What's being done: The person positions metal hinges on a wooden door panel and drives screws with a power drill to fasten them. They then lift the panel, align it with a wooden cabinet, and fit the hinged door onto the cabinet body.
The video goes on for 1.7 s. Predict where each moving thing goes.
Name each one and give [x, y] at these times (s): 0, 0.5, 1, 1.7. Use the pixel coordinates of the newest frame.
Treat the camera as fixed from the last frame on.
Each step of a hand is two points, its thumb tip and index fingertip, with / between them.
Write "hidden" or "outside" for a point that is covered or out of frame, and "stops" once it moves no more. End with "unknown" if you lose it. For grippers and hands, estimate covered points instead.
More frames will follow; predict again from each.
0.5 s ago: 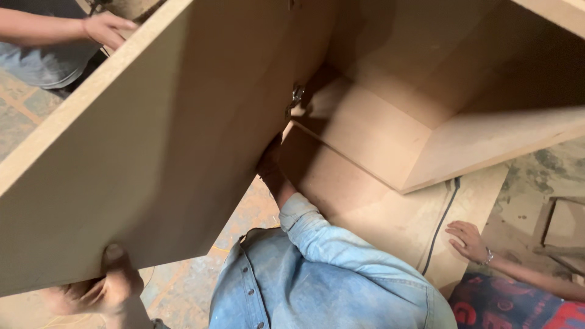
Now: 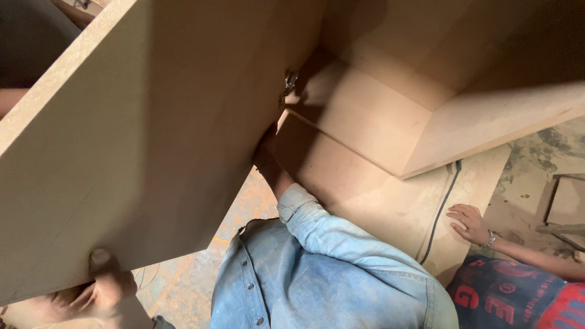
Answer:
wooden door panel with hinges: [146, 146] [147, 148] [148, 152] [164, 150]
left hand: [90, 253]/[88, 248] [94, 249]/[95, 243] [100, 253]/[94, 238] [123, 256]/[117, 258]

